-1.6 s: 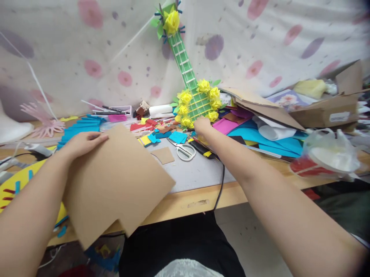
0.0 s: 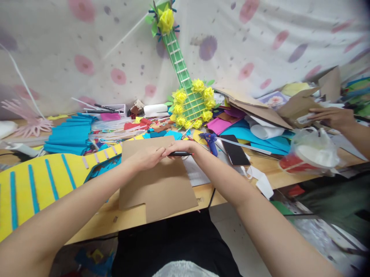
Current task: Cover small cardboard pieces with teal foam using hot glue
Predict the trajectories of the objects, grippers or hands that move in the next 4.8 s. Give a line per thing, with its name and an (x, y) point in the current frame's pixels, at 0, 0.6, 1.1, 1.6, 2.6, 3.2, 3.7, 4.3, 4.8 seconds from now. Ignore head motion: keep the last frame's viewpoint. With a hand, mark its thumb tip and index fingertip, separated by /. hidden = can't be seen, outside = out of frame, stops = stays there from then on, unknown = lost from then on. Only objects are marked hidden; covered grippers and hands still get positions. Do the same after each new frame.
brown cardboard sheet: (157, 181) (156, 178) (156, 178) (156, 178) (156, 178) (156, 178) (156, 178) (166, 173) (164, 169)
black marker with pink end: (179, 154) (168, 139) (171, 136) (160, 138) (158, 137) (154, 137) (164, 138) (162, 133) (166, 132)
yellow foam lute with teal stripes: (40, 185) (40, 185) (40, 185) (40, 185) (40, 185) (40, 185) (33, 180) (28, 177) (39, 184)
left hand: (164, 156)/(165, 155) (154, 136)/(151, 137) (96, 108)/(88, 104) (144, 142)/(146, 140) (152, 148)/(151, 150) (156, 143)/(156, 145) unknown
right hand: (162, 157)/(171, 159) (152, 138)/(160, 140) (159, 127)/(167, 132) (151, 131)/(155, 133) (151, 131)/(159, 137) (158, 136)/(157, 126) (159, 138)/(162, 133) (162, 132)/(161, 127) (168, 131)/(166, 126)

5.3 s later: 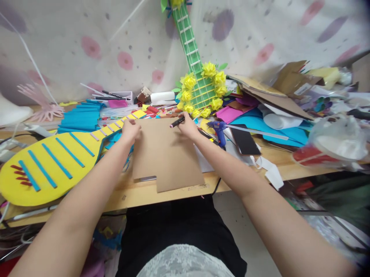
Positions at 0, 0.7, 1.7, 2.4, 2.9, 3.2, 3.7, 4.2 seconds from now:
brown cardboard sheet: (165, 154) (163, 144) (162, 133) (167, 134) stops
black marker with pink end: (178, 122) (179, 119) (178, 117) (155, 130) (154, 131) (151, 133) (154, 132) (157, 131)
left hand: (137, 124)/(134, 116) (159, 107)/(162, 99) (142, 135)/(142, 131) (138, 145)/(132, 133) (137, 142)/(137, 134) stops
right hand: (178, 123)/(178, 116) (182, 118)/(181, 114) (177, 116)/(178, 113) (146, 130)/(147, 134) (147, 129)/(146, 135) (144, 132)/(144, 134) (147, 130)/(148, 133) (150, 128)/(150, 131)

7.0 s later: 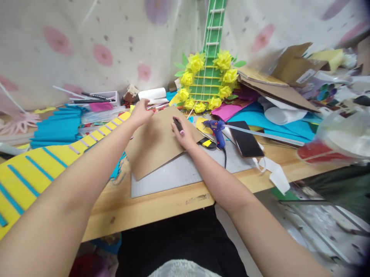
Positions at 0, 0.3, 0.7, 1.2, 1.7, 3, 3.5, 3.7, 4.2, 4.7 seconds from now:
brown cardboard sheet: (160, 142) (162, 141) (164, 135) (164, 137) stops
black marker with pink end: (179, 126) (171, 136) (175, 133) (181, 129) (152, 132) (149, 135) stops
left hand: (154, 113)/(152, 103) (148, 138)/(147, 130) (145, 141)/(144, 134) (130, 144)/(132, 131) unknown
right hand: (171, 123)/(171, 117) (167, 138)/(165, 129) (172, 135)/(171, 125) (173, 128)/(174, 122) (143, 130)/(144, 132) (141, 136)/(141, 135) stops

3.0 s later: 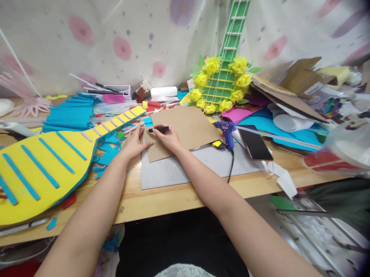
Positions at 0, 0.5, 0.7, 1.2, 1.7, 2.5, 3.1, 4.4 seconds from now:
black marker with pink end: (160, 129) (162, 129) (162, 129) (161, 129) (162, 129) (161, 130) (165, 128) (171, 124)
left hand: (152, 143)/(142, 122) (145, 139)/(143, 123) stops
right hand: (153, 130)/(153, 129) (155, 129)/(155, 130) (155, 130)/(154, 131) (155, 129)/(154, 130) (156, 128)/(155, 130) (154, 130)/(154, 131) (158, 127)/(159, 128) (166, 123)/(164, 126)

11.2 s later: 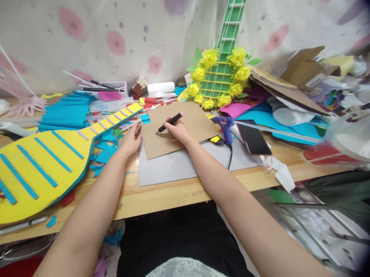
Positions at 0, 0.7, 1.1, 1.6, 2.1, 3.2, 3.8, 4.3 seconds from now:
black marker with pink end: (171, 122) (171, 121) (172, 126) (170, 128) (170, 128) (168, 131) stops
right hand: (165, 124)/(166, 126) (165, 122)/(166, 125) (164, 126)/(165, 129) (163, 128)/(165, 130) (163, 128)/(164, 131) (161, 133)/(162, 135) stops

